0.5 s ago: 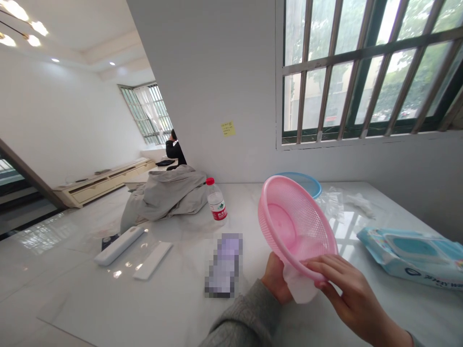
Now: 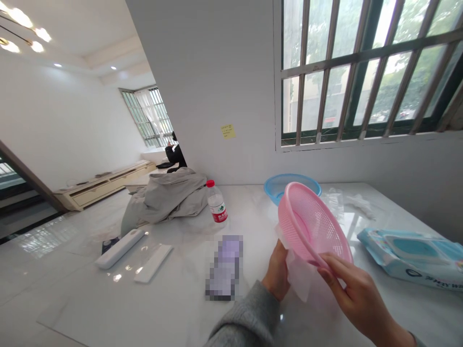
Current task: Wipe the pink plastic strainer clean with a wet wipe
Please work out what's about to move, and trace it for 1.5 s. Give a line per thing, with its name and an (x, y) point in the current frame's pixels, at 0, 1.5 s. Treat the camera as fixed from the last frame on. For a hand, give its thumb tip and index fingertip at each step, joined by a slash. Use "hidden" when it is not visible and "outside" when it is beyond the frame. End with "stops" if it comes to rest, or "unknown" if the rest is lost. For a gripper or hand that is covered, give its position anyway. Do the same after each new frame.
pink plastic strainer: (313, 229) (319, 238)
white wet wipe: (298, 274) (303, 250)
left hand: (292, 237)/(303, 232) (317, 262)/(294, 222)
right hand: (320, 271)/(311, 261) (325, 270)/(327, 285)

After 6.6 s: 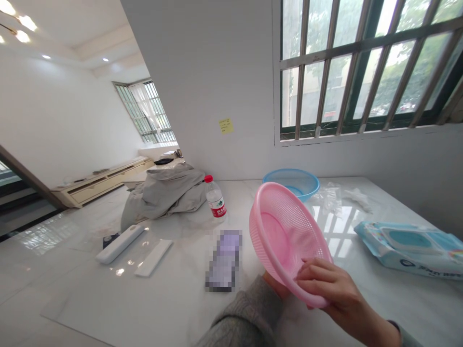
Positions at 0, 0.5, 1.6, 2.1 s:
pink plastic strainer: (289, 241) (289, 245) (314, 226) (313, 227)
white wet wipe: hidden hidden (292, 238) (300, 252)
right hand: (308, 303)/(295, 292) (326, 286)/(320, 289) (318, 265)/(315, 263) (322, 268)/(309, 258)

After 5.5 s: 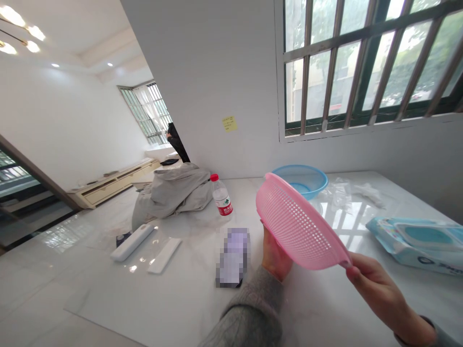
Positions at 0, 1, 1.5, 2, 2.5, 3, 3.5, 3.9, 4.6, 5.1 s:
pink plastic strainer: (300, 224) (318, 226) (324, 239) (329, 245) (329, 236) (333, 228) (330, 235) (329, 239) stops
white wet wipe: hidden (260, 207) (268, 211) (302, 241) (320, 247) (318, 237) (316, 233) (306, 226) (295, 225) (285, 222)
left hand: (266, 217)/(285, 214) (278, 230)/(268, 205) (302, 255)/(274, 218) (333, 285)/(298, 228) (350, 305)/(315, 229) (302, 259)/(314, 214) (324, 258)/(310, 219) (325, 260)/(299, 214) (324, 263)/(287, 207) (316, 254)/(286, 211)
right hand: (346, 268)/(322, 254) (378, 242)/(363, 254) (383, 240)/(382, 272) (370, 247)/(372, 276) (372, 238)/(378, 269) (370, 237)/(374, 264) (367, 241)/(369, 263) (367, 246)/(372, 267) (373, 245)/(374, 266) (372, 245)/(372, 262)

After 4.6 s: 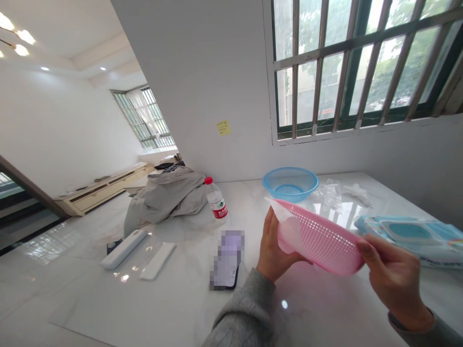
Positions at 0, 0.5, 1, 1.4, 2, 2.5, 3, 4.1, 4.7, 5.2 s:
pink plastic strainer: (317, 239) (316, 237) (317, 233) (317, 235) (319, 232) (320, 230) (320, 223) (306, 216) (289, 214) (297, 224)
white wet wipe: (287, 226) (278, 223) (276, 219) hidden hidden hidden (309, 268) (307, 271) (300, 269) (303, 278)
left hand: (315, 262)/(278, 208) (308, 254)/(279, 213) (309, 254)/(274, 209) (310, 256)/(273, 207) (309, 254)/(279, 210) (303, 246)/(294, 213) (300, 238)/(313, 230) (293, 230)/(314, 227) (286, 225)/(319, 230) (292, 230)/(312, 232)

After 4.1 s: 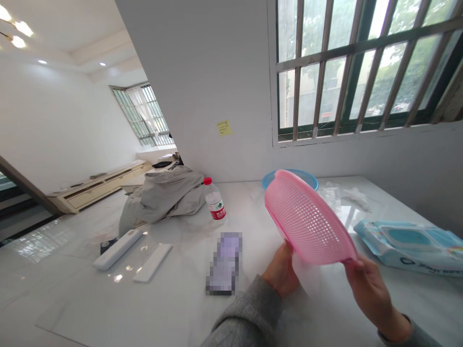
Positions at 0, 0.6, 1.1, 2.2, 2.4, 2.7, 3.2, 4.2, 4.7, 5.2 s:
pink plastic strainer: (307, 220) (290, 217) (297, 227) (289, 224) (289, 222) (290, 220) (290, 219) (311, 238) (309, 241) (323, 226)
white wet wipe: (307, 276) (300, 274) (303, 283) (300, 276) (300, 276) (299, 275) (297, 271) (299, 298) (290, 274) (283, 258)
right hand: (352, 260)/(325, 251) (325, 277)/(306, 255) (324, 247)/(314, 237) (319, 264)/(308, 262) (318, 264)/(309, 261) (321, 261)/(311, 258) (310, 274)/(299, 249) (329, 232)/(325, 226) (329, 232)/(325, 227) (335, 230)/(333, 224)

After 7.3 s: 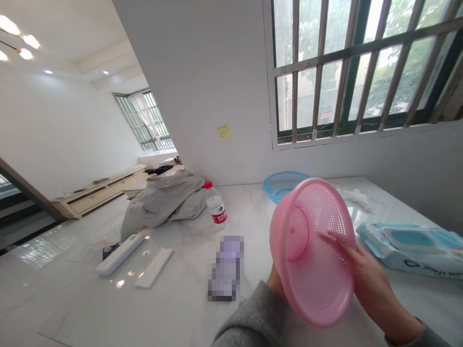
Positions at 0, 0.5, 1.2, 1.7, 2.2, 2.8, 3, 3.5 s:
pink plastic strainer: (313, 251) (341, 219) (339, 214) (307, 236) (310, 229) (320, 224) (324, 223) (320, 221)
white wet wipe: hidden (300, 265) (296, 266) hidden hidden (289, 269) (278, 255) (291, 269)
right hand: (333, 234)/(326, 231) (350, 227)/(342, 224) (333, 237)/(333, 223) (321, 244)/(324, 251) (333, 236)/(334, 225) (342, 234)/(345, 219) (340, 236)/(342, 221) (345, 236)/(352, 220)

